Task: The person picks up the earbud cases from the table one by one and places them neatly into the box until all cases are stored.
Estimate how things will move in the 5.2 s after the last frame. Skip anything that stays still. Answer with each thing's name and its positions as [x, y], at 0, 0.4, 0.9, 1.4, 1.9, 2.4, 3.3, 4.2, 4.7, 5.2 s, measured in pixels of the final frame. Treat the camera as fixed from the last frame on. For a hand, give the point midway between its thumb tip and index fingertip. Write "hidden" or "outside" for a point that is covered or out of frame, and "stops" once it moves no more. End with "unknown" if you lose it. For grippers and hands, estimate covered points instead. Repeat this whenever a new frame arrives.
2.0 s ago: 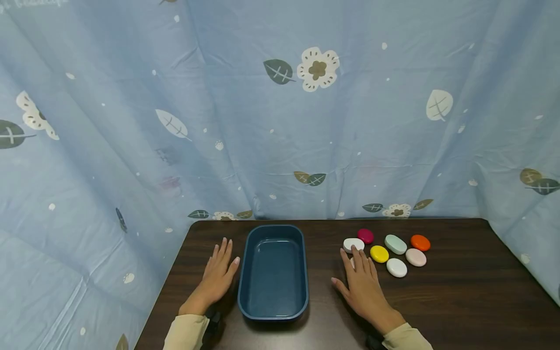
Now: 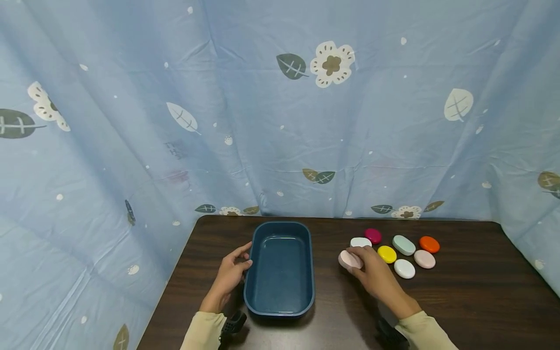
pale pink earbud case: [350, 260] [340, 252] [326, 243] [309, 238] [292, 238] [283, 238] [278, 239] [273, 246] stops
right hand: [348, 263] [339, 254] [323, 245] [306, 240] [289, 240] [281, 240] [276, 241] [301, 235] [329, 240] [350, 246]

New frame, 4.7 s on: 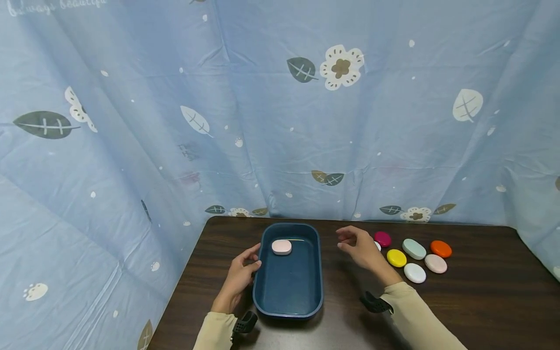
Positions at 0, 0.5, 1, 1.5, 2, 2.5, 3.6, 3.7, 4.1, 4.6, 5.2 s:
white oblong earbud case: [375, 246] [375, 246] [375, 246] [375, 246] [373, 247] [370, 248] [362, 245] [357, 243] [343, 240] [326, 237] [314, 235]
right hand: [338, 241] [359, 248] [369, 248] [374, 248] [374, 246] [370, 250] [358, 249] [353, 247] [339, 242] [322, 240] [310, 239]

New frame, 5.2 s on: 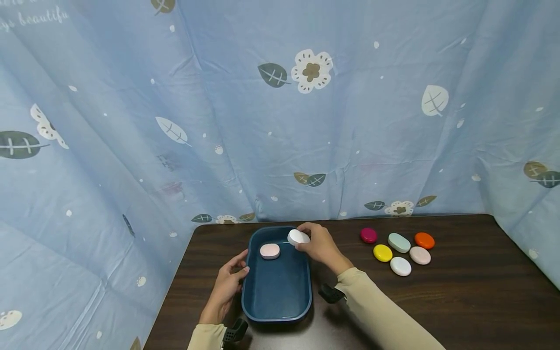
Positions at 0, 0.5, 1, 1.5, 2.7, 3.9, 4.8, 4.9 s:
white oblong earbud case: [298, 237] [291, 238] [286, 239] [284, 239] [292, 248] stops
right hand: [296, 241] [288, 240] [283, 242] [282, 242] [327, 239] [368, 236] stops

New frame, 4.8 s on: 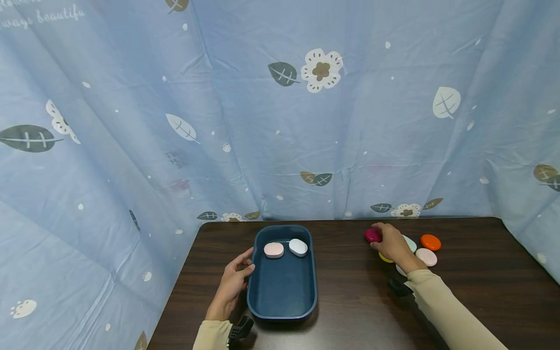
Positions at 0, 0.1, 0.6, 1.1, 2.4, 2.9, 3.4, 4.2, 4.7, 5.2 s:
magenta round earbud case: [373, 235] [373, 235] [370, 238] [361, 242] [302, 247] [290, 249] [280, 254] [275, 258] [271, 267] [271, 267]
right hand: [373, 238] [373, 238] [369, 243] [358, 246] [298, 251] [284, 254] [274, 260] [269, 262] [271, 258] [298, 252]

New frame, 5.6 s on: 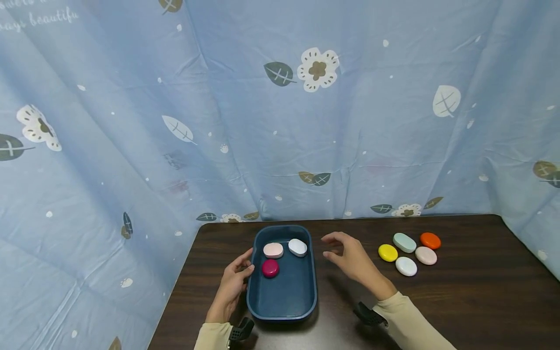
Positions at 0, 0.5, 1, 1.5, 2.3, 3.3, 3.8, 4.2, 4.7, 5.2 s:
yellow round earbud case: [388, 253] [388, 253] [388, 253] [388, 253] [388, 254] [371, 257] [356, 255] [338, 251] [316, 249] [297, 251]
right hand: [323, 250] [356, 253] [380, 256] [390, 256] [388, 256] [369, 262] [353, 259] [336, 255] [313, 252] [294, 255]

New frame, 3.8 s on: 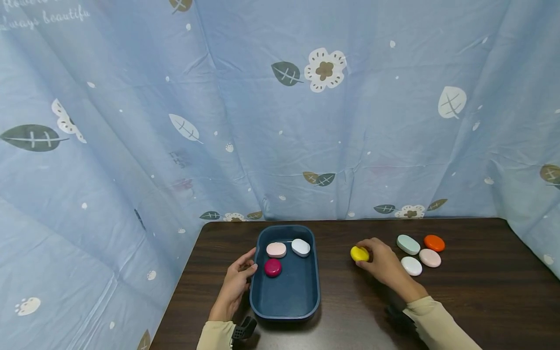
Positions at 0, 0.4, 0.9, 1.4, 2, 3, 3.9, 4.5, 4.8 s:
yellow round earbud case: [360, 254] [342, 250] [320, 248] [302, 249] [294, 252] [293, 266] stops
right hand: [357, 258] [340, 254] [318, 251] [298, 253] [290, 257] [291, 259] [354, 254] [387, 263] [399, 264]

